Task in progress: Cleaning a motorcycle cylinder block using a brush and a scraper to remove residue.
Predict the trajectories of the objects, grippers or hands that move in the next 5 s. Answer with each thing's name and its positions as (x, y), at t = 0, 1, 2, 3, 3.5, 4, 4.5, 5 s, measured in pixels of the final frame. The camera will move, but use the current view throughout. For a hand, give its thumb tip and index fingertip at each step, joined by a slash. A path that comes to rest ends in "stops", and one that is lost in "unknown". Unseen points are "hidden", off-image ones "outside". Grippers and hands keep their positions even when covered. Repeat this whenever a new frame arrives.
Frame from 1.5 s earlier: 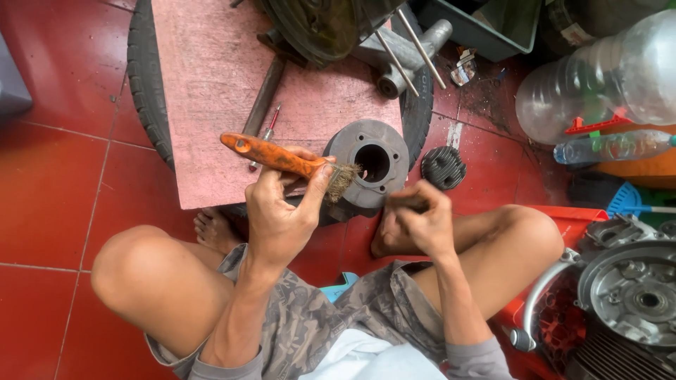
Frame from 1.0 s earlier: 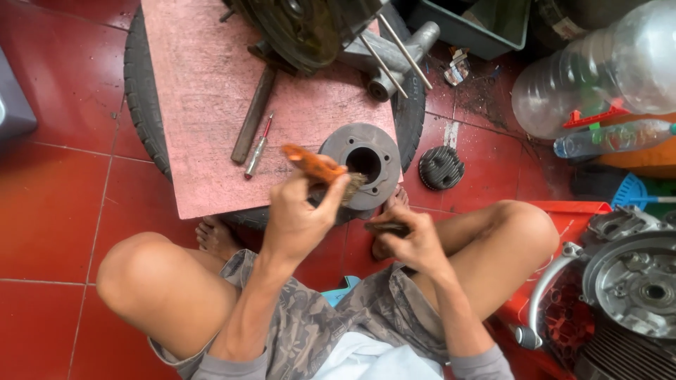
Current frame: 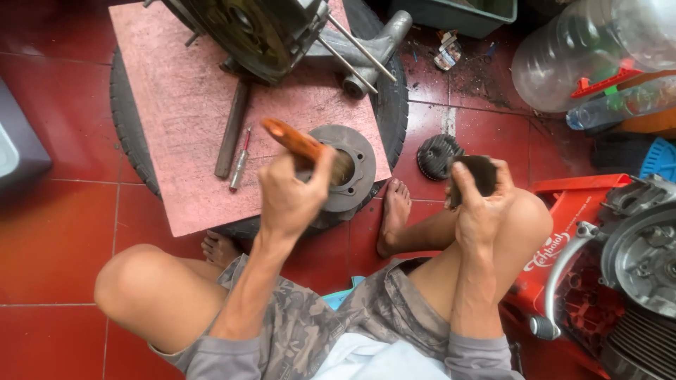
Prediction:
orange-handled paintbrush: (308, 149) (265, 163) (289, 171) (281, 169) stops
dark flat abrasive scraper piece: (474, 176) (345, 209) (355, 217) (339, 206) (339, 203) (339, 205) (328, 207) (375, 174)
left hand: (331, 152)/(328, 157) (279, 172)/(268, 170) (299, 180)/(292, 180) (292, 180)/(282, 170) stops
right hand: (459, 159)/(472, 164) (330, 209)/(335, 204) (340, 210)/(345, 209) (330, 203)/(329, 199) (330, 203)/(328, 196) (333, 203)/(330, 198) (334, 211)/(319, 195) (356, 170)/(360, 165)

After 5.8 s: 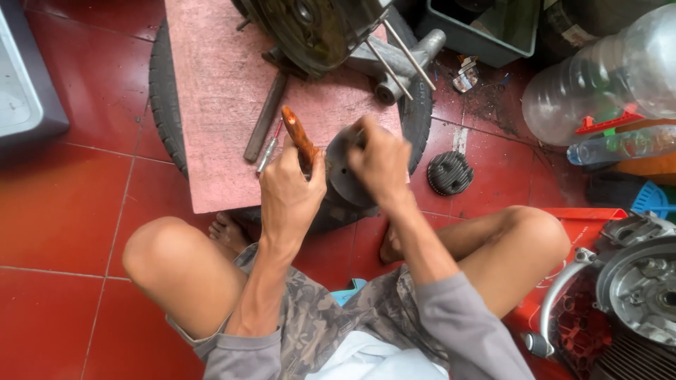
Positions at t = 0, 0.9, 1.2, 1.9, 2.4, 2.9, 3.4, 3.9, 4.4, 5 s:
dark flat abrasive scraper piece: (358, 139) (433, 129) (404, 110) (410, 137) (423, 177) (392, 153) (384, 143) (384, 152) (393, 152) (381, 140)
gray motorcycle cylinder block: (357, 169) (357, 169) (378, 164) (371, 170) (367, 175) (364, 173) (363, 168) (361, 169) (359, 166) (357, 162)
left hand: (320, 158)/(308, 154) (319, 203)/(312, 166) (389, 222)/(325, 161) (364, 220)/(321, 154) (324, 212)/(327, 144) (320, 195)/(323, 141) (318, 201)/(320, 152) (314, 200)/(319, 151) (317, 201)/(319, 149) (372, 214)/(320, 140)
right hand: (354, 142)/(356, 131) (424, 122)/(429, 123) (398, 100)/(401, 96) (404, 129)/(404, 131) (415, 171)/(419, 169) (384, 161)/(386, 146) (370, 145)/(374, 139) (365, 152)/(377, 147) (371, 151)/(390, 150) (361, 144)/(383, 139)

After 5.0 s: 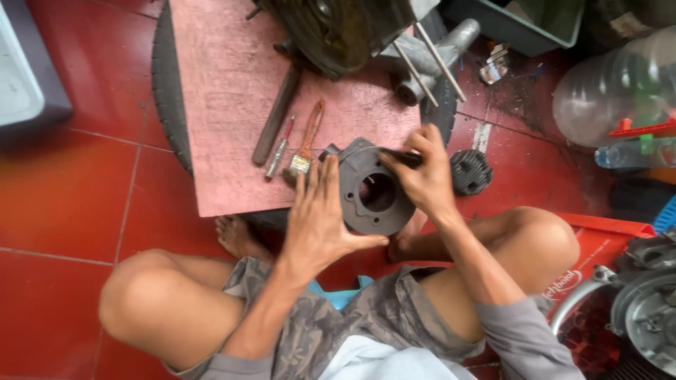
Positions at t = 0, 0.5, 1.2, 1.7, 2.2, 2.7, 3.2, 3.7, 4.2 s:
dark flat abrasive scraper piece: (401, 157) (421, 179) (399, 167) (416, 180) (425, 193) (418, 184) (392, 158) (388, 156) (426, 189)
left hand: (386, 244)/(334, 158) (379, 240)/(344, 168) stops
right hand: (379, 159)/(404, 155) (394, 179)/(420, 176) (399, 170)/(396, 166) (393, 176)/(415, 184) (404, 185)/(421, 192) (399, 173)/(418, 184) (372, 163)/(386, 159) (363, 160)/(381, 157) (401, 187)/(420, 190)

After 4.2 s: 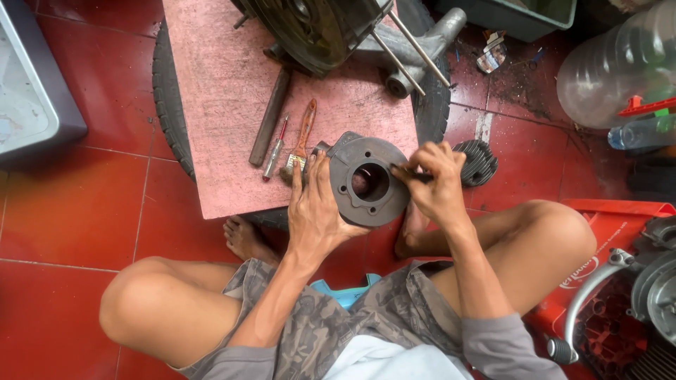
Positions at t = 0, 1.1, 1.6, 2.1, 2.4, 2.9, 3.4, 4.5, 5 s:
dark flat abrasive scraper piece: (412, 172) (405, 166) (379, 151) (382, 161) (388, 163) (400, 175) (383, 152) (358, 156) (360, 161)
right hand: (388, 172)/(406, 173) (384, 160)/(400, 165) (382, 144)/(372, 142) (396, 157)/(383, 157) (404, 164)/(390, 161) (413, 176)/(400, 175) (394, 156)/(380, 151) (366, 152)/(363, 159) (369, 155)/(367, 159)

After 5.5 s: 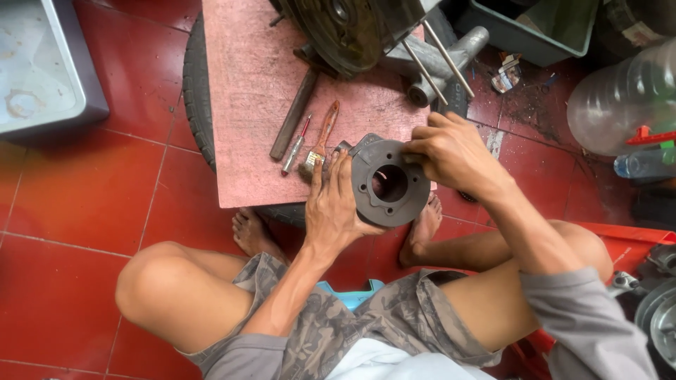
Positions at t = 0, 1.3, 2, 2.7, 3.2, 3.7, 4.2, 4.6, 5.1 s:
dark flat abrasive scraper piece: (412, 158) (417, 194) (402, 208) (380, 202) (396, 208) (411, 205) (423, 191) (427, 180) (413, 200)
left hand: (383, 232)/(350, 158) (385, 226)/(349, 157) (387, 228)/(350, 156) (385, 214)/(348, 153) (385, 222)/(347, 153) (384, 224)/(348, 153) (390, 228)/(347, 156) stops
right hand: (415, 157)/(415, 158) (428, 201)/(415, 186) (412, 210)/(401, 202) (396, 208)/(380, 196) (410, 215)/(393, 202) (422, 217)/(409, 204) (438, 198)/(426, 190) (439, 179)/(429, 180) (426, 208)/(414, 193)

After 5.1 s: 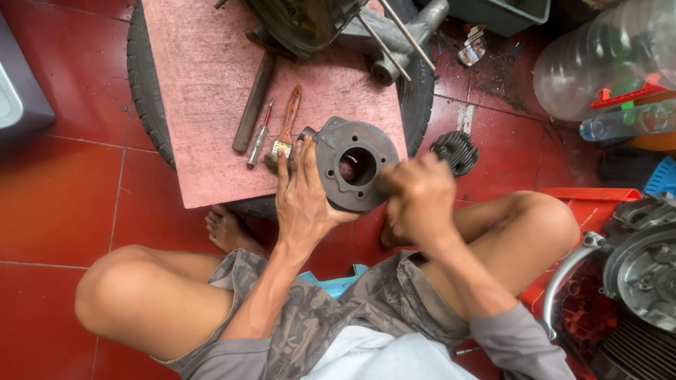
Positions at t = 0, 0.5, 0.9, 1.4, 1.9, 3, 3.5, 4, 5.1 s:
dark flat abrasive scraper piece: (386, 183) (381, 140) (381, 141) (387, 153) (354, 131) (355, 131) (336, 147) (391, 149) (386, 128)
left hand: (365, 213)/(314, 142) (368, 211)/(315, 143) (362, 214)/(316, 141) (364, 212)/(314, 144) (363, 211)/(314, 143) (361, 212)/(314, 144) (363, 212)/(314, 144) (367, 212)/(314, 146) (281, 157)/(272, 145)
right hand: (399, 190)/(385, 176) (385, 141)/(379, 139) (391, 143)/(380, 139) (399, 154)/(381, 148) (367, 128)/(355, 131) (365, 122)/(357, 125) (339, 153)/(342, 150) (402, 149)/(396, 150) (397, 146)/(404, 113)

